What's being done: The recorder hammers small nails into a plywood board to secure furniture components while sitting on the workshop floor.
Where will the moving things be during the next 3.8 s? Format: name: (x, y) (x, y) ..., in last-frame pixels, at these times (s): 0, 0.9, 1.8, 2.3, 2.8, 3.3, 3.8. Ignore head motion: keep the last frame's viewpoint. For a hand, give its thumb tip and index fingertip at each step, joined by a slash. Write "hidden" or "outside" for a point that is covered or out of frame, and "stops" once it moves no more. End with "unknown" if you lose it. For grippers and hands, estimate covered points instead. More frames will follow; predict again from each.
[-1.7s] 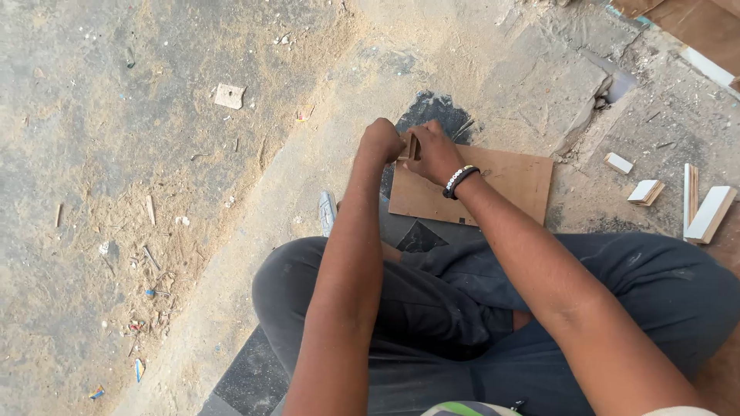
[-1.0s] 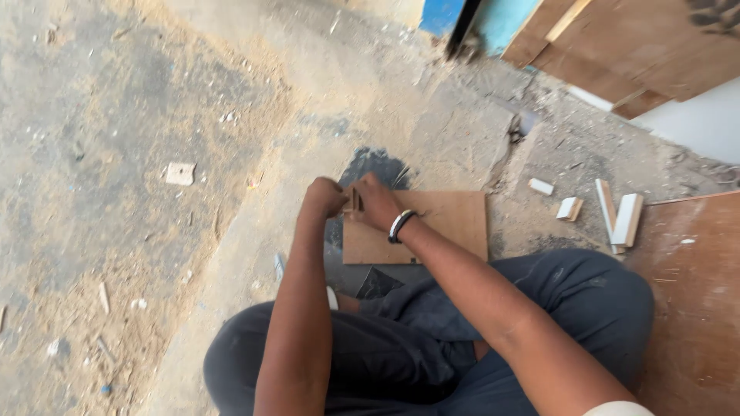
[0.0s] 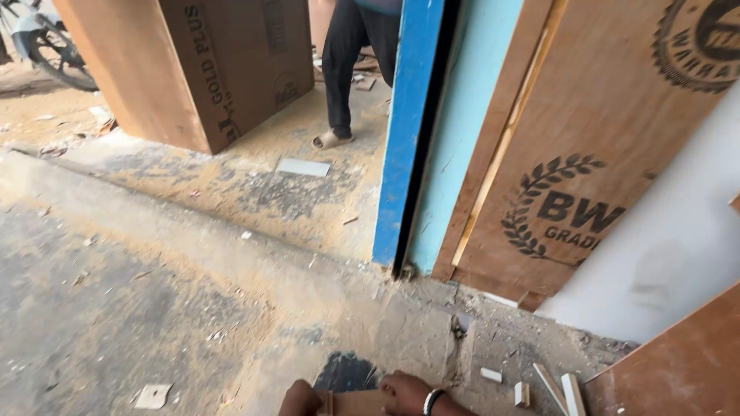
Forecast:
wooden-handled hammer: hidden hidden hidden hidden hidden (165, 266) (378, 281)
small wooden block: (326, 403) outside (312, 348) stops
left hand: (328, 408)/(317, 413) outside (6, 208)/outside unknown
right hand: (385, 408)/(385, 391) (310, 263)/(307, 245) (355, 370)/(351, 368) unknown

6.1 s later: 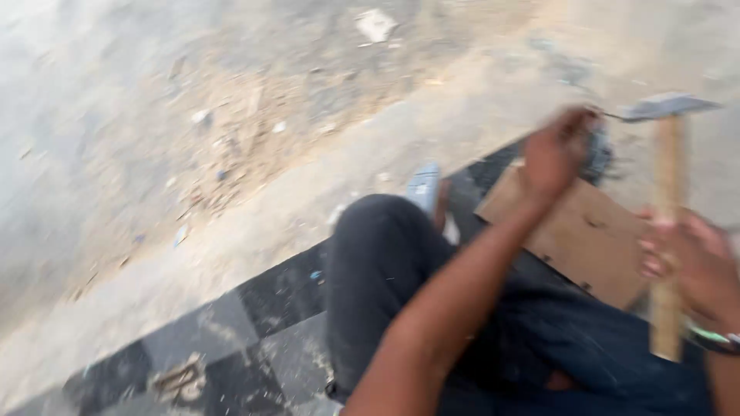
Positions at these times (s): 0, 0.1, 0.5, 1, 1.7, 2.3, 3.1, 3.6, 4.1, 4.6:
wooden-handled hammer: (668, 202) (654, 225) (660, 249) (642, 239) (622, 230) (622, 235) outside outside (592, 264) (561, 261)
small wooden block: hidden hidden (591, 164) hidden hidden hidden (618, 214) (618, 214) (548, 160) (544, 177)
left hand: (588, 123)/(593, 117) (577, 114)/(583, 104) (582, 148)/(585, 144) (578, 152)/(582, 146) (575, 154)/(580, 149) (577, 154)/(581, 147) (581, 202)/(599, 162) (567, 208)/(581, 167) (541, 163)/(562, 151) (541, 178)/(548, 171)
right hand: (666, 216)/(641, 211) (640, 241)/(626, 226) (645, 266)/(631, 238) (628, 257)/(621, 226) (607, 249)/(609, 224) (611, 253)/(606, 231) (737, 276)/(729, 251) outside (575, 273)/(573, 250) (543, 277)/(546, 255)

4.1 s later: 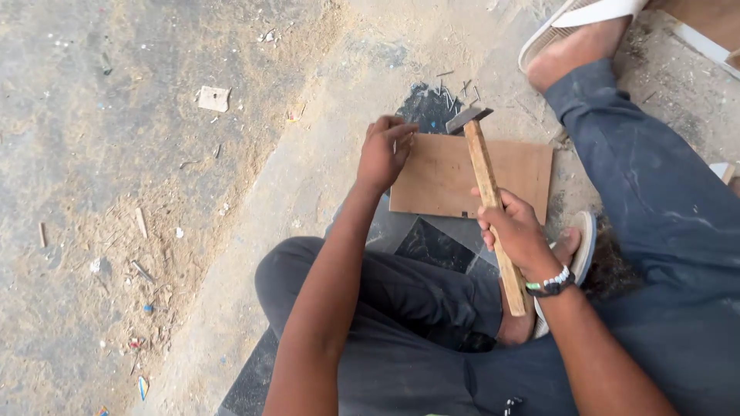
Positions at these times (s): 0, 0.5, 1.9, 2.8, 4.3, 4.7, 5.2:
wooden-handled hammer: (489, 196) (469, 204) (460, 204) (484, 196) (511, 155) (517, 169) (524, 181)
rectangular plywood board: (468, 179) (468, 179) (468, 179) (468, 179) (464, 227) (463, 239) (471, 238)
small wooden block: (407, 143) (415, 156) (415, 156) (414, 158) (408, 189) (415, 194) (427, 193)
left hand: (408, 146)/(414, 128) (416, 156)/(417, 148) (414, 161)/(419, 155) (417, 161)/(418, 149) (408, 202)/(408, 174) (414, 205)/(414, 181) (424, 204)/(426, 180)
right hand: (482, 212)/(472, 195) (465, 229)/(459, 210) (453, 232)/(458, 207) (475, 218)/(478, 198) (511, 177)/(521, 166) (513, 190)/(530, 181) (449, 205)/(456, 185)

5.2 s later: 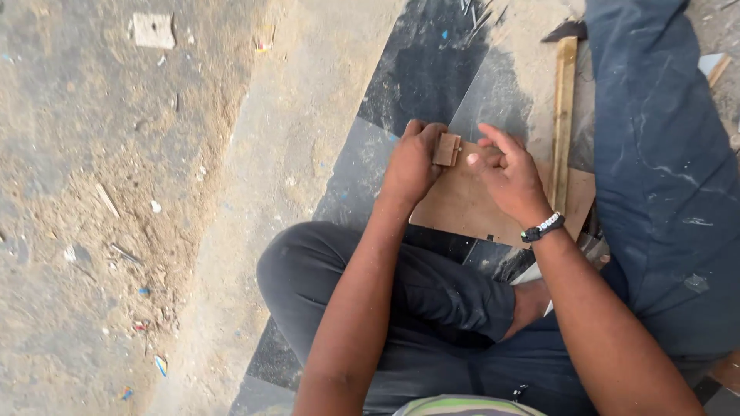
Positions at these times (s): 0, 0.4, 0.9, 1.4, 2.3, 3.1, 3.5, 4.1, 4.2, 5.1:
wooden-handled hammer: (563, 121) (563, 121) (563, 121) (563, 121) (563, 121) (563, 121) (564, 102) (533, 230) (553, 204) (513, 214)
left hand: (443, 160)/(444, 128) (435, 165)/(440, 126) (440, 147)/(439, 136) (438, 151)/(437, 139) (445, 145)/(438, 138) (442, 147)/(437, 138) (441, 142)/(434, 134) stops
right hand: (474, 158)/(480, 127) (449, 175)/(449, 131) (456, 168)/(453, 126) (451, 169)/(451, 128) (447, 171)/(449, 128) (443, 173)/(447, 129) (543, 123)/(580, 94) (516, 235)/(509, 227) (530, 235)/(510, 232) (503, 242)/(505, 237)

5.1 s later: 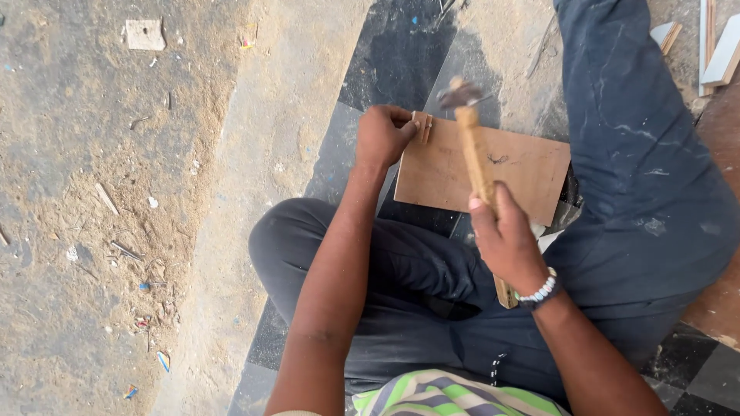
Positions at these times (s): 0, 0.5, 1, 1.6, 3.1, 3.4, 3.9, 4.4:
wooden-handled hammer: (480, 179) (480, 168) (544, 152) (531, 207) (468, 187) (562, 190) (484, 171) (459, 194)
right hand: (472, 206)/(475, 204) (468, 207)/(472, 206) (492, 202)/(494, 200) (481, 218)/(484, 219) (460, 194)/(470, 197) (491, 206)/(493, 206) (479, 204)/(484, 205) (461, 202)/(464, 208)

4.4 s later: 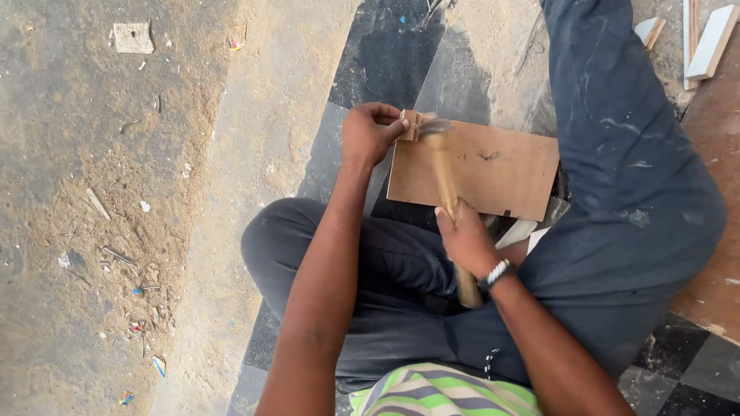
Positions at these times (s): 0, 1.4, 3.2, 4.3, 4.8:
wooden-handled hammer: (449, 199) (459, 191) (503, 133) (478, 139) (472, 177)
small wooden block: (409, 125) (410, 128) (447, 87) (438, 98) (424, 109)
left hand: (405, 125)/(393, 117) (403, 125)/(397, 120) (440, 93)/(433, 82) (444, 107)/(439, 108) (419, 126)/(412, 122)
right hand: (451, 206)/(455, 212) (444, 200)/(451, 209) (508, 163)/(493, 167) (469, 174)/(461, 175) (459, 184)/(457, 185)

